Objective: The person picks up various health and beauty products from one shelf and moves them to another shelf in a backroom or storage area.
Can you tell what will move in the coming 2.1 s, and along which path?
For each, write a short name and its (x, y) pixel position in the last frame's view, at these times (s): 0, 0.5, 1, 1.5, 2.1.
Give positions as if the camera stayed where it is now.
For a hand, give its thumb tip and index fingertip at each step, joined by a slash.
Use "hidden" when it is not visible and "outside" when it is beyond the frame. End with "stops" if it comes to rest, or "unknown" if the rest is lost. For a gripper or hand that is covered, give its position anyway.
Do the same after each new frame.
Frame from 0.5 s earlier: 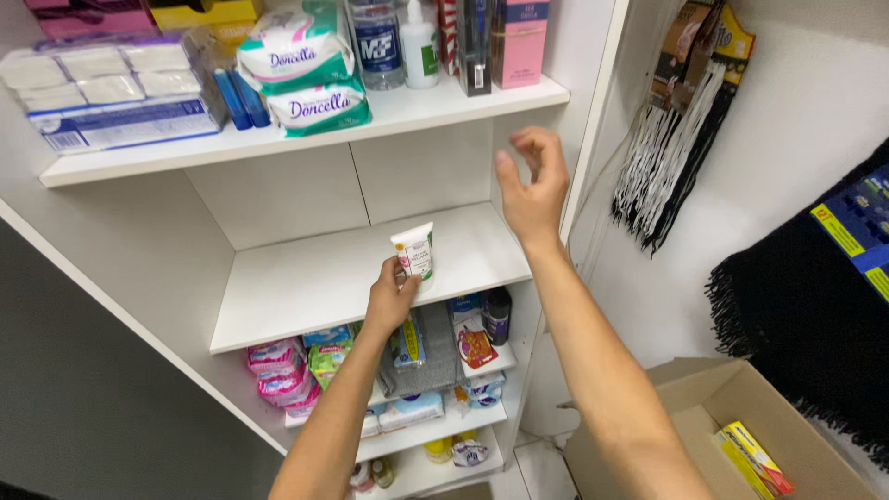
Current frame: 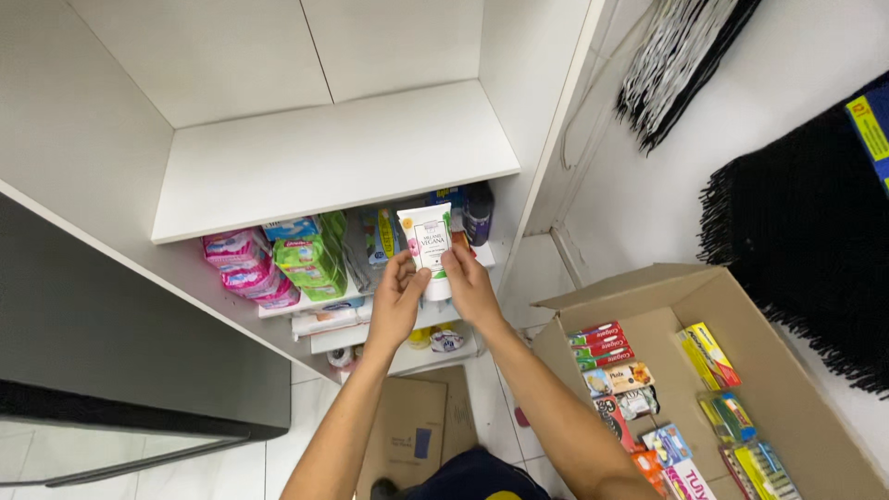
white Vegana cream tube: (429, 249) (438, 269) (445, 149) outside outside
left hand: (426, 271)/(417, 252) (438, 290)/(427, 272) (424, 184)/(404, 146) (377, 8)/outside (373, 22)/outside
right hand: (442, 250)/(435, 243) (451, 272)/(443, 267) (450, 181)/(452, 147) outside outside

